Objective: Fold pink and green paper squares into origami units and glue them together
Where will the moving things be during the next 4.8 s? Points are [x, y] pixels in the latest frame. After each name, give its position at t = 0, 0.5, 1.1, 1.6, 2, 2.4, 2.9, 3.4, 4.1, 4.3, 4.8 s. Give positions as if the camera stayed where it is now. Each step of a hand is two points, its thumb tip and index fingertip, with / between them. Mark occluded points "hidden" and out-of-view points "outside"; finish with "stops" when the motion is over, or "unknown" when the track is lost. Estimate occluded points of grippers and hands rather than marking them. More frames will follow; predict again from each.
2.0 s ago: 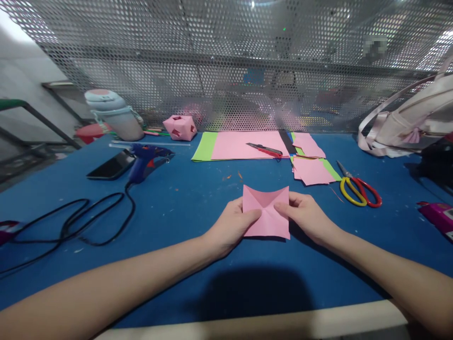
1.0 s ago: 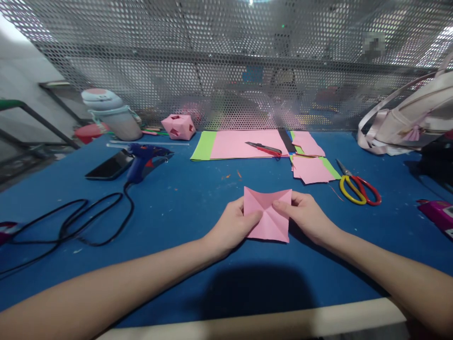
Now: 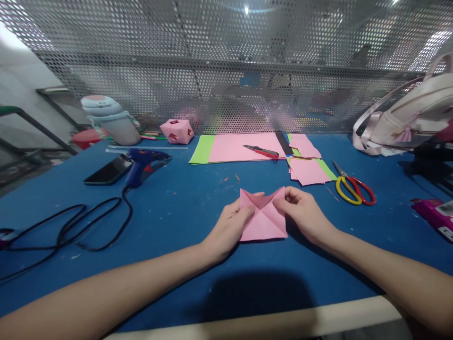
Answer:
creased pink paper square: [263, 216] [265, 220] [269, 229] [264, 228] [265, 232] [267, 233] [266, 234] [265, 234] stops
left hand: [255, 206]/[263, 196] [259, 207]/[271, 199] [267, 213]/[268, 225] [264, 213]/[266, 222] [267, 212]/[268, 220] [269, 211]/[270, 221] [266, 215]/[268, 221] [263, 218]/[269, 222] [259, 219]/[268, 218] [261, 221]/[269, 218] [264, 220]/[267, 220]
right hand: [275, 200]/[279, 203] [273, 202]/[275, 203] [270, 211]/[273, 216] [270, 219]/[268, 216] [273, 214]/[270, 218] [271, 215]/[272, 219] [273, 218]/[270, 218] [276, 219]/[264, 220] [276, 225]/[264, 223] [277, 226]/[264, 224] [272, 224]/[261, 224]

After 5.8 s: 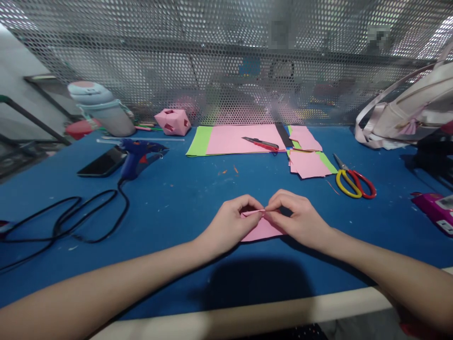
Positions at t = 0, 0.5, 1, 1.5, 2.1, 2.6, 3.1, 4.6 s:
creased pink paper square: [263, 227] [261, 226] [261, 226] [263, 214] [264, 217] [264, 211] [260, 213] [262, 209]
left hand: [262, 213]/[265, 215] [261, 212]/[264, 215] [262, 211]/[264, 213] [254, 205]/[261, 204] [255, 205]/[259, 205] [260, 206]/[259, 202] [254, 193]/[259, 195] [264, 237]/[263, 232]
right hand: [269, 212]/[268, 216] [269, 212]/[267, 216] [269, 211]/[267, 214] [269, 223]/[257, 201] [278, 218]/[259, 198] [274, 201]/[270, 188] [269, 202]/[264, 205] [288, 221]/[278, 218]

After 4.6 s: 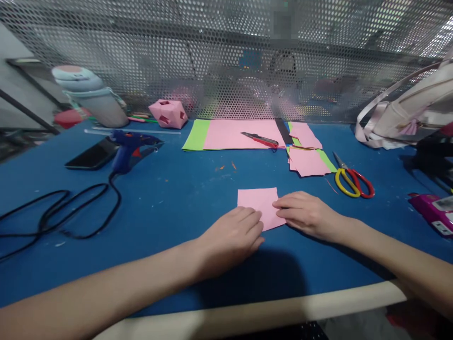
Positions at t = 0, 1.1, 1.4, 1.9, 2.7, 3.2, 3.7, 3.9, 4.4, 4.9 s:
left hand: [262, 235]/[260, 230] [256, 253]/[260, 240] [256, 253]/[260, 240] [255, 255]/[259, 243] [260, 258]/[265, 243] [268, 258]/[265, 239] [266, 254]/[264, 232] [266, 253]/[265, 232] [266, 253]/[264, 233] [272, 252]/[271, 222]
right hand: [286, 220]/[276, 216] [277, 213]/[282, 220] [277, 213]/[281, 219] [279, 218]/[280, 221] [282, 227]/[277, 227] [279, 216]/[280, 221] [277, 212]/[281, 218] stops

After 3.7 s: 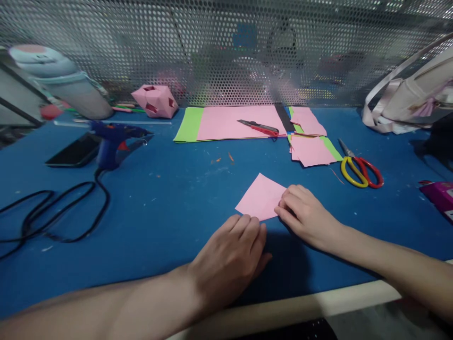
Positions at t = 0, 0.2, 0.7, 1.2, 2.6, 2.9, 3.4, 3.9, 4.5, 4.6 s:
creased pink paper square: [262, 198] [261, 198] [261, 198] [262, 197] [265, 199] [263, 199] [262, 198] [258, 196] [272, 204] [273, 203]
left hand: [268, 252]/[266, 229] [268, 252]/[267, 228] [268, 251]/[265, 229] [275, 250]/[272, 218] [268, 256]/[250, 238] [238, 207]/[245, 208] [243, 201]/[256, 201] [231, 193]/[248, 192] [258, 229]/[261, 227] [259, 231]/[265, 226]
right hand: [279, 207]/[283, 213] [278, 207]/[284, 212] [278, 206]/[283, 211] [278, 206]/[283, 211] [298, 216]/[291, 217] [293, 213]/[281, 210] [265, 224]/[272, 213] [254, 218]/[264, 213] [290, 223]/[284, 219] [292, 224]/[285, 220]

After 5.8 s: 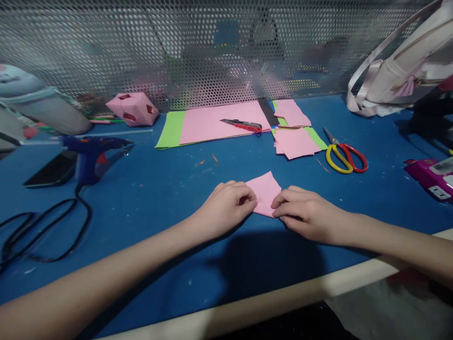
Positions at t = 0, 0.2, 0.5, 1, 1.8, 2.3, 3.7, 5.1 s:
creased pink paper square: [264, 195] [265, 194] [266, 198] [260, 203] [259, 203] [259, 203] [259, 201] [254, 201]
left hand: [256, 201]/[256, 207] [257, 202]/[258, 207] [255, 200]/[258, 205] [251, 203]/[257, 209] [249, 203]/[255, 204] [249, 205]/[254, 206] [252, 204]/[252, 209] [254, 233]/[258, 230]
right hand: [283, 216]/[273, 220] [284, 206]/[272, 211] [278, 196]/[268, 197] [273, 205]/[267, 206] [272, 207]/[268, 208] [270, 208]/[268, 209] [268, 213]/[256, 213] [269, 212]/[256, 210]

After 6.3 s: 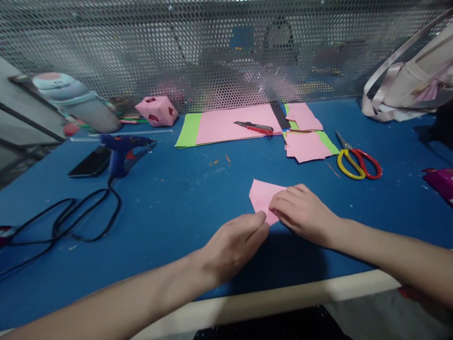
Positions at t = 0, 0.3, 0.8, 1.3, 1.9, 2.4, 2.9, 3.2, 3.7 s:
creased pink paper square: [265, 199] [265, 198] [271, 197] [269, 202] [270, 203] [270, 202] [272, 214] [269, 213] [263, 208]
left hand: [267, 228]/[264, 238] [274, 244]/[272, 234] [284, 267]/[280, 235] [279, 273]/[276, 247] [250, 212]/[266, 200] [251, 221]/[254, 226] [248, 231]/[255, 237] [248, 229]/[256, 231] [244, 223]/[251, 227]
right hand: [275, 213]/[273, 212] [277, 214]/[273, 214] [268, 275]/[249, 216] [281, 218]/[267, 186] [287, 210]/[272, 194] [290, 216]/[288, 222] [303, 246]/[295, 245] [297, 234]/[295, 237] [289, 212]/[285, 216]

